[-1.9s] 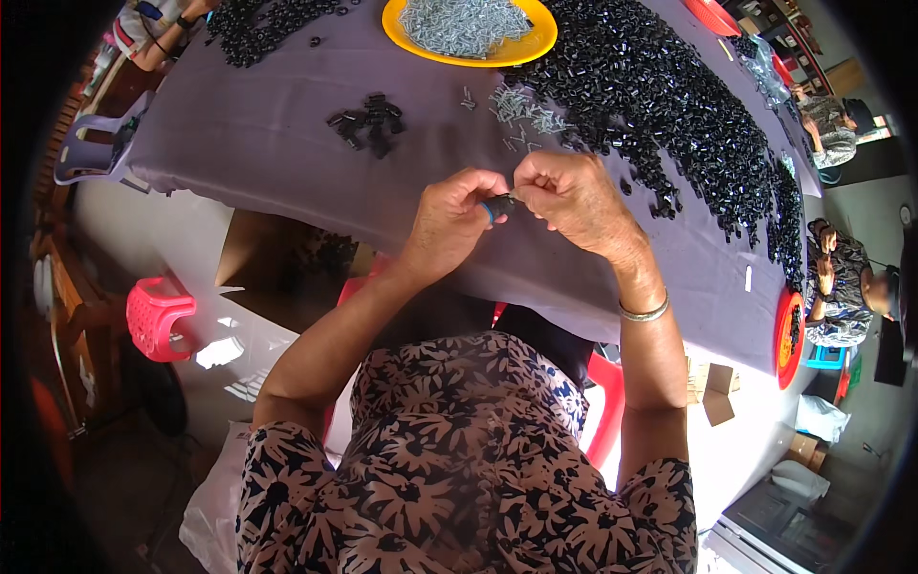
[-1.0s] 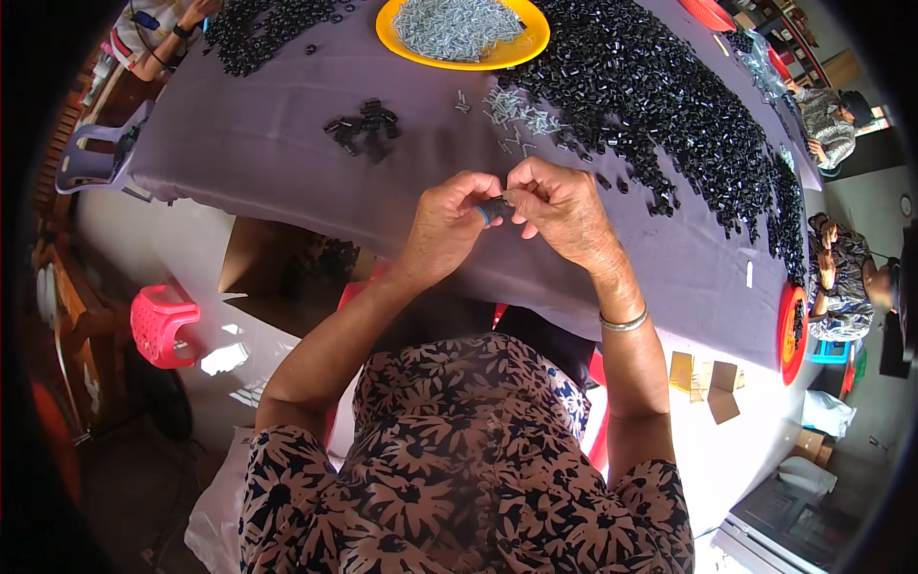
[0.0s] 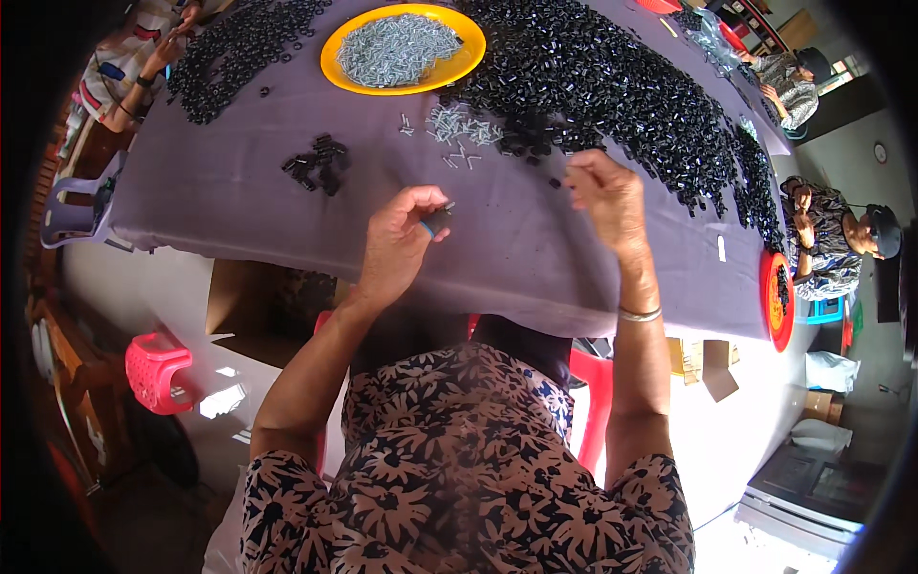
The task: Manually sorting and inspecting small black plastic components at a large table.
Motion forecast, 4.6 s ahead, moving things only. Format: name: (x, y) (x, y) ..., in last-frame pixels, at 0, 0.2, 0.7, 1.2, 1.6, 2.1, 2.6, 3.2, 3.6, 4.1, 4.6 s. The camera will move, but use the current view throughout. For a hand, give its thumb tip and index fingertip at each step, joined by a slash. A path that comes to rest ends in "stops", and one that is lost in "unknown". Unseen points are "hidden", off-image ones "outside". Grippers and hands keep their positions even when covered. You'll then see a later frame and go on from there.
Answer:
small black plastic piece: (571, 188) (557, 189) (517, 194) (470, 200) (465, 202) (459, 206) (487, 193) (503, 204) (511, 209) (514, 209) hidden
left hand: (431, 221)/(447, 199) (429, 221)/(451, 201) (445, 222)/(459, 207) (450, 220)/(456, 205) (450, 222)/(457, 207) stops
right hand: (565, 177)/(563, 173) (567, 184)/(569, 175) (558, 182)/(557, 177) (482, 202)/(475, 191) (476, 200)/(468, 190) (476, 204)/(466, 193) (500, 191)/(487, 183) (522, 214)/(517, 208) (522, 209)/(520, 205) stops

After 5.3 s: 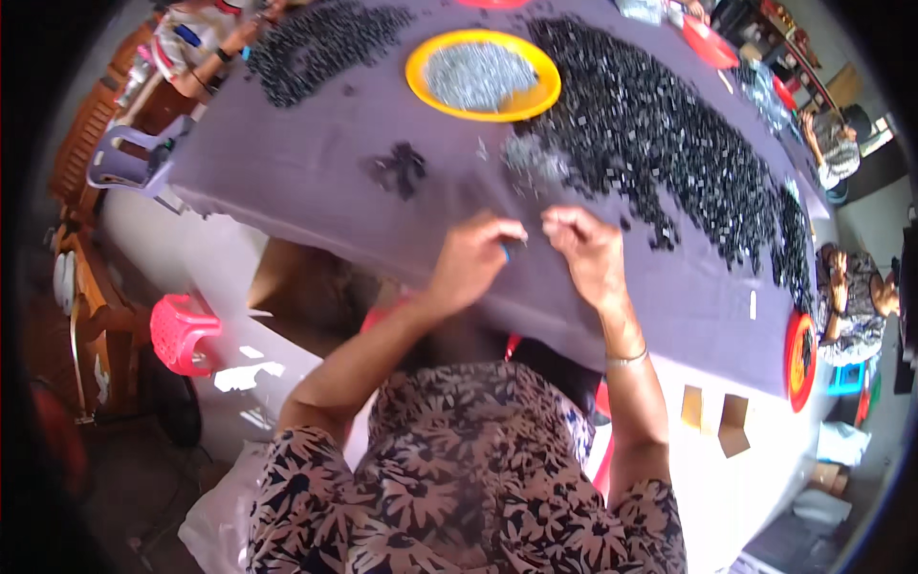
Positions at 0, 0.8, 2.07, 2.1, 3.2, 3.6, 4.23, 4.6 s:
black plastic link: (512, 245) (522, 260) (517, 267) (518, 266) (517, 268) (513, 266) (478, 234) (419, 191)
small black plastic piece: hidden (538, 245) (524, 266) (524, 265) (520, 268) (513, 267) hidden hidden
left hand: (494, 250)/(518, 236) (507, 260)/(529, 246) (497, 268)/(523, 236) (498, 266)/(525, 237) (503, 264)/(507, 271) (498, 263)/(505, 267) (466, 241)/(491, 227) (409, 196)/(424, 176)
right hand: (548, 229)/(547, 217) (544, 247)/(542, 237) (530, 270)/(529, 261) (531, 270)/(529, 260) (520, 278)/(531, 269) (519, 272)/(526, 262) (547, 253)/(548, 241) (687, 250)/(687, 247)

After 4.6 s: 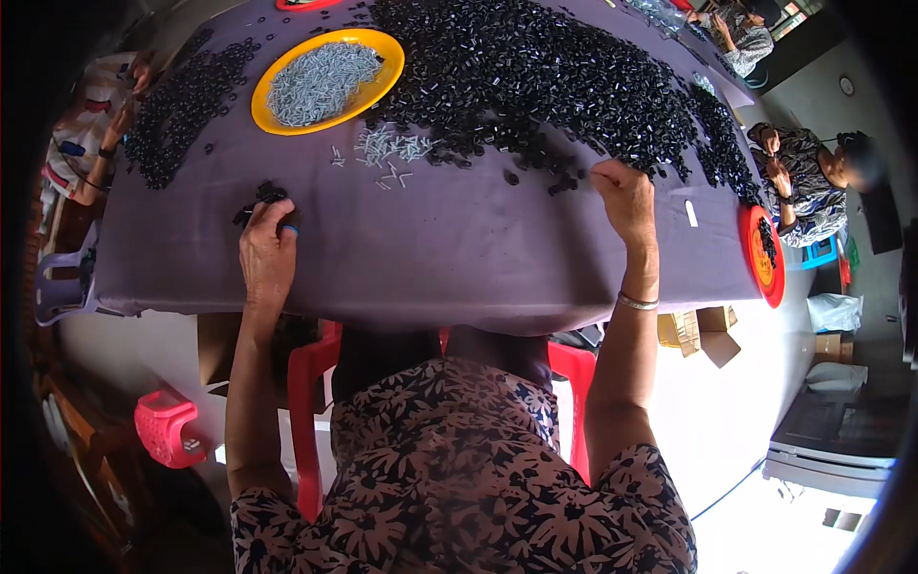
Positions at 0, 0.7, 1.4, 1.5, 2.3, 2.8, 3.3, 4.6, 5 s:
black plastic link: hidden hidden hidden hidden hidden hidden (413, 248) (391, 242) (391, 245)
small silver pin: hidden hidden hidden hidden hidden hidden hidden (420, 203) (400, 232)
left hand: (284, 227)/(290, 202) (306, 251)/(313, 218) (311, 248)/(315, 222) (311, 248)/(316, 222) (314, 248)/(319, 221) (315, 246)/(322, 219) (395, 267)/(404, 221) (373, 257)/(382, 213) (381, 254)/(379, 213)
right hand: (592, 174)/(592, 171) (576, 166)/(573, 160) (553, 169)/(549, 159) (549, 172)/(547, 161) (533, 168)/(533, 164) (546, 173)/(540, 167) (422, 240)/(417, 235) (425, 198)/(425, 196) (411, 223)/(404, 223)

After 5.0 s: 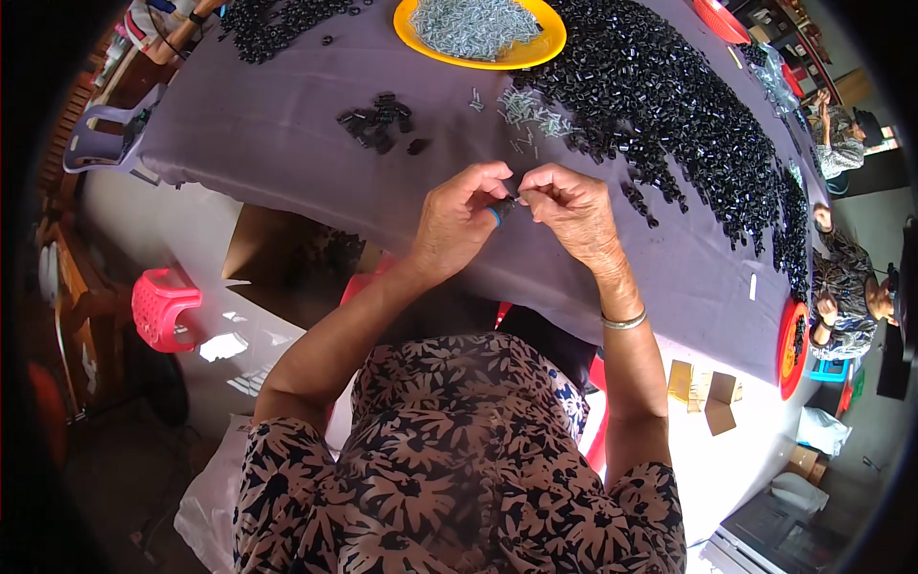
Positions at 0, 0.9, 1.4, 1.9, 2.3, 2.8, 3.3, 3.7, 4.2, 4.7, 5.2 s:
black plastic link: (503, 207) (483, 209) (492, 210) (495, 205) (498, 202) (518, 213) stops
small black plastic piece: (653, 222) (653, 222) (653, 222) (653, 222) (656, 230) (536, 204) (533, 210) (551, 208) (530, 211) (532, 205) (520, 211)
left hand: (488, 211)/(505, 172) (474, 217)/(492, 159) (475, 217)/(495, 167) (482, 209)/(508, 194) (488, 207)/(509, 194) (498, 211)/(522, 176) stops
right hand: (529, 194)/(524, 191) (517, 199)/(510, 197) (525, 204)/(522, 197) (658, 223)/(659, 211) (657, 230)/(658, 224) (537, 215)/(536, 201) (539, 218)/(535, 199) (551, 215)/(548, 202) (537, 214)/(539, 198) (541, 208)/(538, 195) (531, 212)/(528, 200)

